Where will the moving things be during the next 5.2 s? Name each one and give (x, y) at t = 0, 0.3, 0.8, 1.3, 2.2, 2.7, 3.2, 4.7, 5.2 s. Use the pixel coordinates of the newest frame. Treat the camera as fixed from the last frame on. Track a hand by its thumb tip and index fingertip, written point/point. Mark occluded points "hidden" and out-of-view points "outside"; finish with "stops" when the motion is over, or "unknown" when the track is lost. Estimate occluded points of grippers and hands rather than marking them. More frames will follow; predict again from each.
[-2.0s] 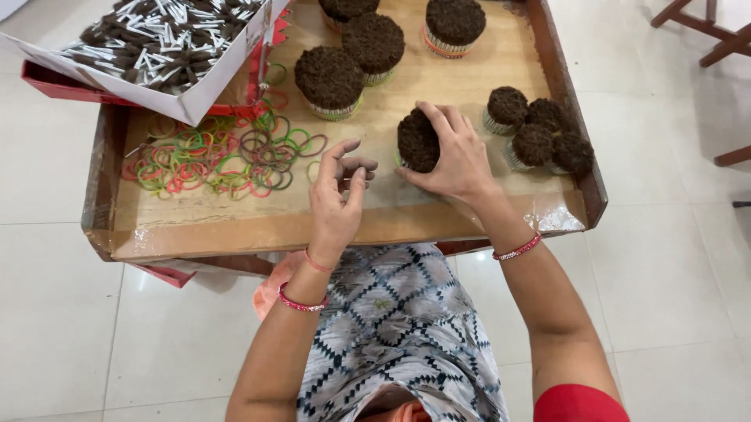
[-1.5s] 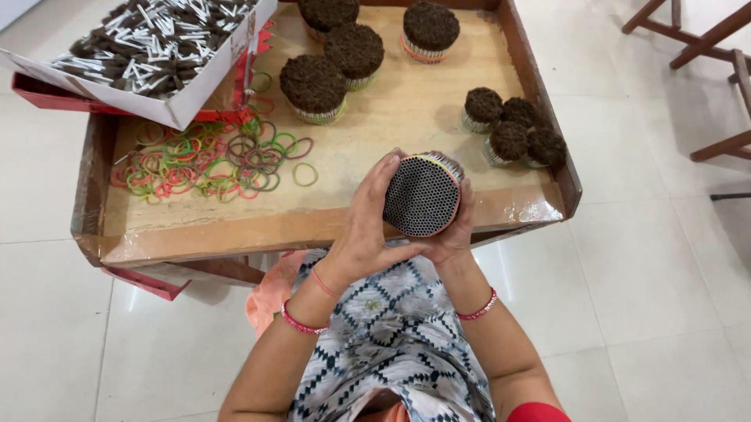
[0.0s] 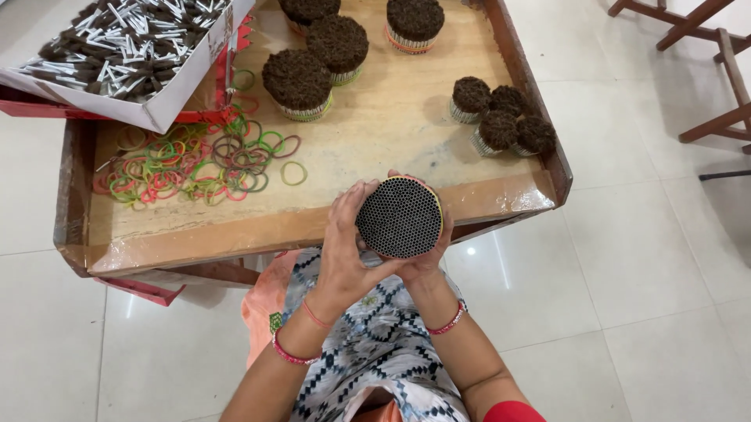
rubber-banded bundle of white tubes with brown bristles: (400, 217) (399, 220) (400, 217) (404, 144) (392, 143) (393, 138) (395, 139) (386, 227) (378, 232)
left hand: (408, 259)/(357, 188) (413, 266)/(365, 189) (406, 267)/(378, 181) (353, 217)/(329, 174) (334, 207)/(334, 190) (338, 210)/(342, 198) (350, 216)/(336, 185) (399, 272)/(362, 190) (389, 278)/(356, 197)
right hand: (455, 210)/(405, 176) (451, 215)/(404, 176) (451, 204)/(406, 179) (390, 181)/(388, 128) (383, 194)/(374, 103) (383, 167)/(380, 110) (374, 169)/(381, 114) (433, 216)/(388, 197) (423, 214)/(381, 195)

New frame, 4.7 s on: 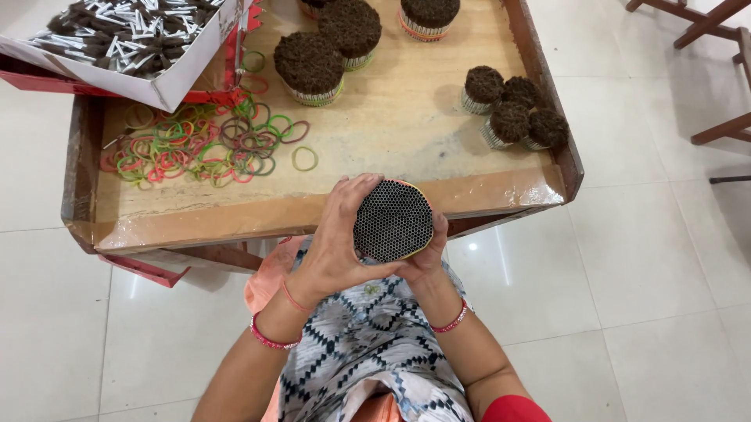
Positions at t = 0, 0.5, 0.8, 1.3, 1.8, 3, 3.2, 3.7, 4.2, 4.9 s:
rubber-banded bundle of white tubes with brown bristles: (393, 220) (385, 225) (383, 230) (380, 231) (385, 223) (375, 228) (374, 234) (375, 236) (369, 244) (364, 244)
left hand: (405, 266)/(372, 181) (394, 272)/(366, 188) (390, 272)/(369, 191) (386, 271)/(370, 193) (391, 271)/(335, 205) (383, 275)/(346, 201) (384, 281)/(349, 200) (381, 283)/(346, 209) (376, 292)/(346, 207) (373, 289)/(337, 203)
right hand: (441, 212)/(395, 190) (431, 209)/(389, 188) (424, 208)/(385, 194) (419, 212)/(382, 199) (450, 218)/(372, 184) (426, 211)/(374, 196) (424, 215)/(376, 198) (427, 220)/(369, 200) (415, 226)/(363, 213) (409, 222)/(362, 209)

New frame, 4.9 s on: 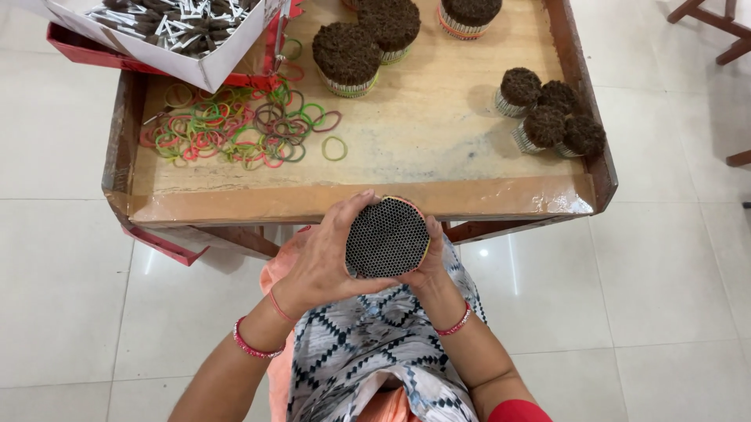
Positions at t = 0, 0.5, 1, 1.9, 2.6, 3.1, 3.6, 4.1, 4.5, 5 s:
rubber-banded bundle of white tubes with brown bristles: (387, 238) (388, 241) (392, 236) (400, 227) (393, 231) (404, 214) (446, 151) (410, 141) (421, 129) (412, 127)
left hand: (394, 283)/(367, 195) (394, 284)/(380, 199) (398, 284)/(382, 196) (409, 278)/(384, 189) (404, 278)/(395, 195) (408, 278)/(394, 179) (387, 246)/(352, 170) (389, 173)/(371, 111) (398, 164)/(388, 97) (387, 158)/(389, 98)
right hand: (433, 220)/(386, 204) (426, 223)/(382, 209) (435, 216)/(395, 203) (446, 220)/(403, 194) (437, 218)/(402, 198) (451, 206)/(394, 184) (433, 188)/(448, 109) (415, 165)/(435, 97) (418, 178)/(441, 91) (400, 163)/(419, 88)

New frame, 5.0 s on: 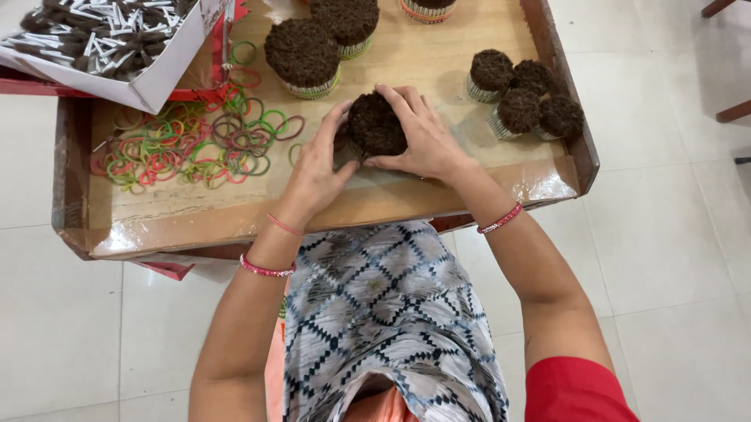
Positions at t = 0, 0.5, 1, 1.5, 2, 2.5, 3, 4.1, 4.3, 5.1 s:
rubber-banded bundle of white tubes with brown bristles: (377, 125) (378, 125) (416, 103) (412, 99) (405, 101) (389, 116) (408, 111) (390, 123) stops
left hand: (354, 162)/(346, 99) (345, 147)/(333, 88) (395, 138)/(370, 99) (399, 137)/(360, 94) (392, 150)/(365, 109) (349, 149)/(349, 137) (374, 126)/(365, 113) (366, 133)/(343, 101) (356, 133)/(341, 113) (353, 143)/(355, 109)
right hand: (369, 165)/(380, 82) (368, 155)/(362, 93) (398, 103)/(423, 60) (389, 109)/(427, 62) (382, 112)/(421, 60) (368, 151)/(382, 71) (385, 144)/(405, 70) (373, 156)/(388, 86) (370, 155)/(382, 80) (380, 154)/(378, 76)

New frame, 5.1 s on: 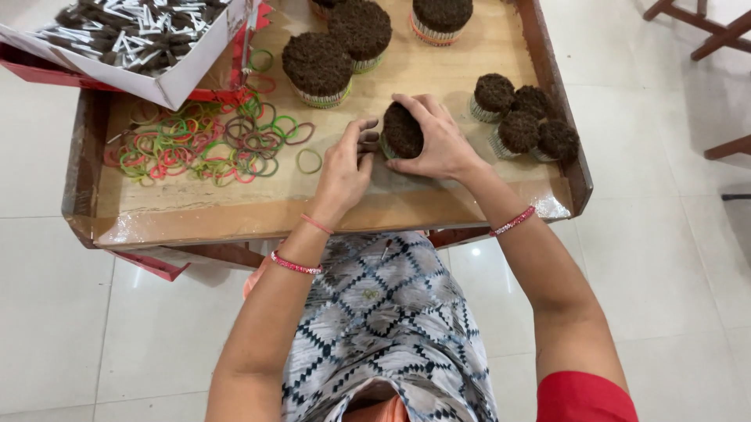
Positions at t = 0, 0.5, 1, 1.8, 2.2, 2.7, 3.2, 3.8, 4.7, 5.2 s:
rubber-banded bundle of white tubes with brown bristles: (405, 131) (420, 123) (418, 132) (419, 131) (419, 136) (408, 136) (404, 137) (416, 131) (426, 129) (423, 130)
left hand: (369, 153)/(374, 120) (377, 153)/(377, 132) (391, 152)/(381, 128) (396, 150)/(375, 120) (378, 152)/(378, 126) (380, 155)/(383, 120) (367, 143)/(367, 109) (363, 144)/(360, 119) (396, 138)/(377, 105) (404, 139)/(376, 104)
right hand: (394, 165)/(398, 91) (403, 164)/(409, 90) (400, 168)/(418, 92) (398, 169)/(416, 96) (416, 187)/(416, 90) (396, 171)/(413, 94) (381, 154)/(431, 86) (398, 155)/(408, 93) (411, 153)/(422, 99) (411, 160)/(416, 101)

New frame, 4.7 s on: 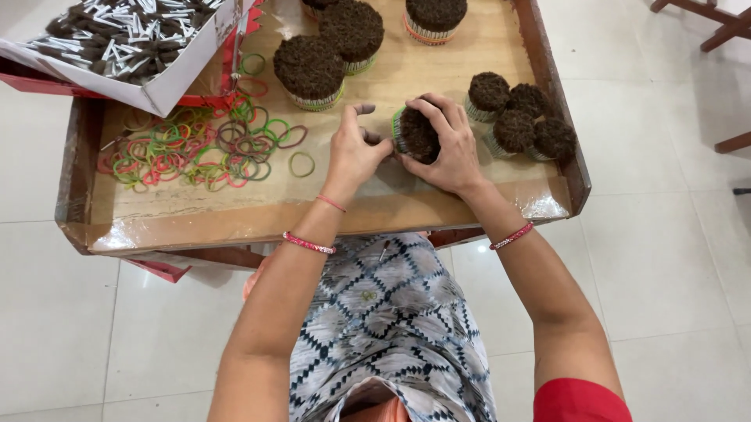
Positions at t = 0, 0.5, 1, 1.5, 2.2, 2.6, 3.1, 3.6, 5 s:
rubber-banded bundle of white tubes with brown bristles: (417, 134) (414, 134) (411, 138) (410, 124) (412, 130) (402, 127) (412, 140) (410, 134) (428, 200)
left hand: (388, 142)/(368, 109) (396, 143)/(367, 109) (370, 142)/(358, 119) (360, 134)/(354, 123) (361, 135)/(356, 126) (360, 135)/(356, 125) (361, 133)/(357, 123) (360, 135)/(356, 127) (436, 254)/(404, 159)
right hand: (402, 158)/(412, 104) (402, 164)/(406, 105) (395, 172)/(400, 101) (386, 157)/(394, 97) (388, 127)/(399, 87) (391, 165)/(394, 91) (401, 181)/(407, 81) (384, 166)/(409, 99) (481, 197)/(427, 166)

